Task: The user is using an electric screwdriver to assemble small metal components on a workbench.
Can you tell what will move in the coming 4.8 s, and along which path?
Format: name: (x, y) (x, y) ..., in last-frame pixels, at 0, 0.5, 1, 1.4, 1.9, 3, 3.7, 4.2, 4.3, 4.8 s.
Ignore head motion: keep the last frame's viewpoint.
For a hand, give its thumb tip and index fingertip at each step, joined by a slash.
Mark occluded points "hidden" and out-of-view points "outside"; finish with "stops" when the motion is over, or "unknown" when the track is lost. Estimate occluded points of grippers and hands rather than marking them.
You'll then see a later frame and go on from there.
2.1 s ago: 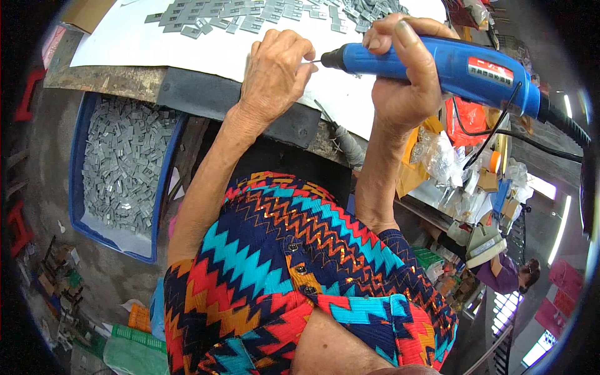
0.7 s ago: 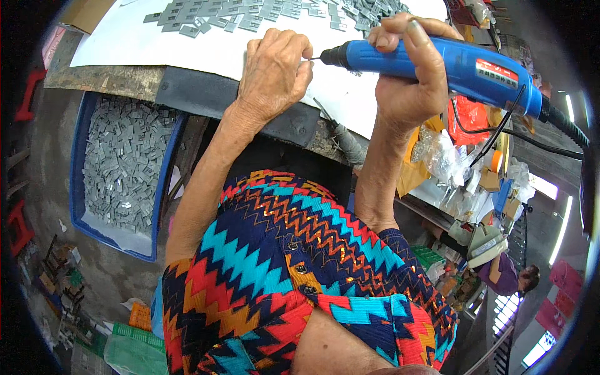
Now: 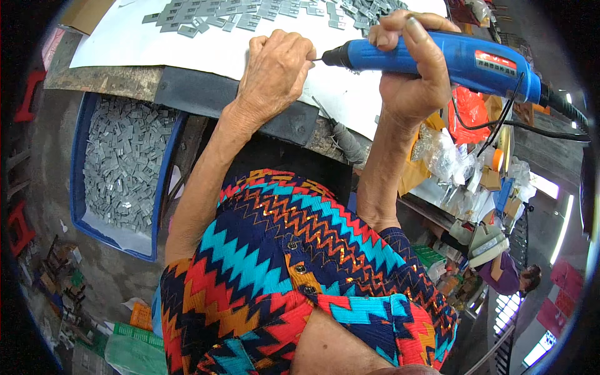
blue electric screwdriver: (442, 59) (443, 62) (442, 60) (427, 47) (419, 38) (408, 35) (404, 34) (427, 76) (462, 101) (444, 79)
small gray rectangular component: hidden (311, 65) (309, 61) (309, 63) hidden (309, 64) (311, 62) (307, 62) (304, 59) (237, 67)
right hand: (421, 36)/(420, 19) (408, 36)/(409, 21) (410, 35)/(409, 18) (384, 18)/(400, 9) (372, 12)/(386, 2) (341, 15)/(359, 9) (336, 21)/(353, 7) (365, 60)/(387, 35) (414, 67)/(440, 45) (406, 52)/(419, 41)

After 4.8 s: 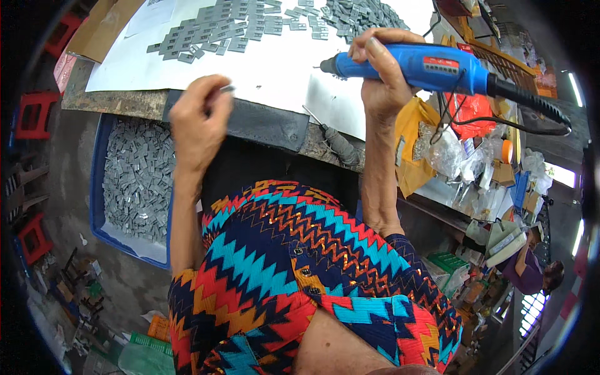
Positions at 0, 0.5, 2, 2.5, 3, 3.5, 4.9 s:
blue electric screwdriver: (414, 66) (407, 62) (415, 90) (414, 92) (412, 87) (430, 93) (419, 61)
left hand: (222, 95)/(221, 83) (137, 159)/(134, 149) (300, 91)/(296, 85) (302, 93)/(298, 86) (303, 96)/(301, 91) (243, 69)/(252, 51) (279, 78)/(279, 72)
right hand: (371, 47)/(381, 33) (370, 42)/(380, 32) (419, 73)/(426, 52) (417, 75)/(416, 49) (403, 69)/(410, 45) (422, 74)/(432, 51) (387, 41)/(387, 25)

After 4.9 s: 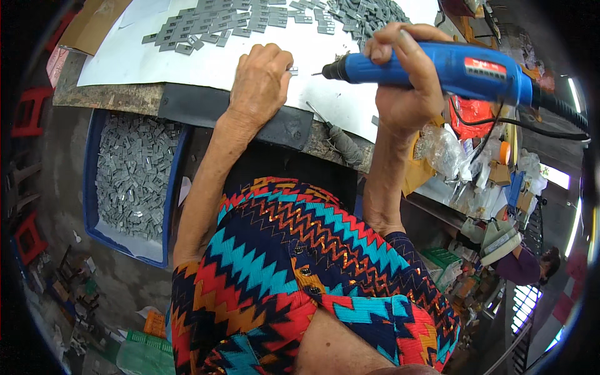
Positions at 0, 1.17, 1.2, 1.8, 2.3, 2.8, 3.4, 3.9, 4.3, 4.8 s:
blue electric screwdriver: (437, 68) (385, 31) (386, 31) (377, 25) (374, 26) (376, 37) (431, 71) (462, 104) (456, 96) (458, 102)
small gray rectangular component: (293, 71) (298, 74) (298, 74) (298, 74) (297, 76) (297, 76) (295, 71) (285, 65) (152, 122) hidden
left hand: (285, 71)/(286, 66) (288, 74)/(288, 67) (288, 74)/(289, 66) (287, 75)/(288, 67) (288, 76)/(286, 72) (292, 74)/(289, 69) (292, 76)/(287, 71) (281, 71)/(284, 61) (151, 128)/(148, 116) (126, 163)/(123, 156)
right hand: (408, 45)/(408, 29) (335, 15)/(350, 1) (334, 14)/(350, 2) (315, 16)/(336, 3) (299, 29)/(323, 10) (316, 42)/(324, 19) (396, 64)/(398, 30) (442, 79)/(448, 70) (435, 73)/(441, 68) (438, 80)/(440, 70)

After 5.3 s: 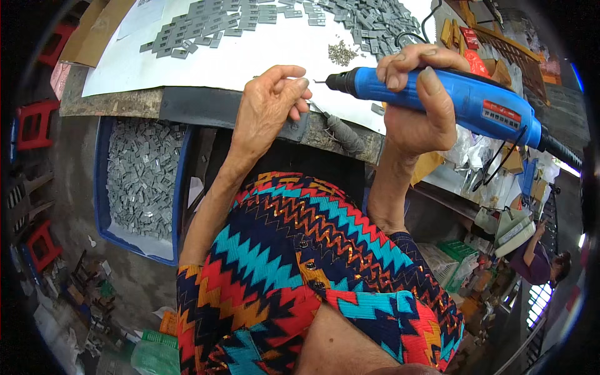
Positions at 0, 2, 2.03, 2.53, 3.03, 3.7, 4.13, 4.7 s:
blue electric screwdriver: (444, 97) (443, 98) (443, 98) (444, 96) (441, 97) (442, 99) (442, 100) (445, 109)
left hand: (303, 82)/(305, 75) (295, 76)/(309, 86) (295, 76)/(309, 86) (295, 77)/(309, 86) (295, 77)/(309, 86) (295, 76)/(309, 87) (297, 76)/(307, 89) (294, 77)/(313, 87)

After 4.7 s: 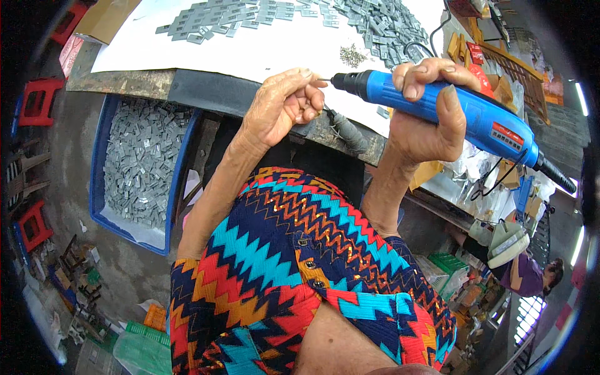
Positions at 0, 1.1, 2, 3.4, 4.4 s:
blue electric screwdriver: (450, 109) (446, 113) (450, 111) (455, 105) (385, 18)
small gray rectangular component: hidden hidden hidden (270, 55) (304, 67)
left hand: (304, 73)/(322, 85) (308, 78)/(317, 86) (242, 47)/(244, 43) (263, 58)/(258, 51) (294, 68)/(293, 60)
right hand: (452, 101)/(457, 69) (447, 107)/(454, 71) (455, 109)/(465, 78) (448, 92)/(460, 70) (335, 4)/outside

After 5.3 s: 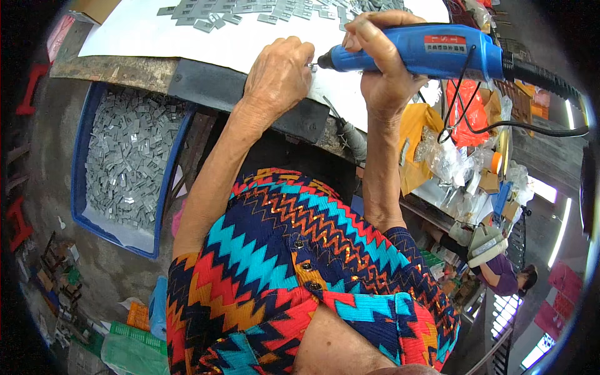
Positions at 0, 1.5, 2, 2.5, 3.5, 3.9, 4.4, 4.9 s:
blue electric screwdriver: (414, 51) (440, 94) (447, 99) (457, 100) (471, 113) (469, 116) (465, 120) (470, 118)
left hand: (303, 70)/(305, 60) (302, 68)/(304, 59) (316, 74)/(308, 66) (319, 73)/(318, 60) (308, 57)/(319, 65) (309, 56)/(318, 68) (313, 57)/(318, 73) (309, 58)/(323, 69)
right hand: (366, 31)/(369, 21) (415, 64)/(431, 52) (426, 72)/(444, 57) (445, 77)/(457, 57) (474, 105)/(489, 81) unknown

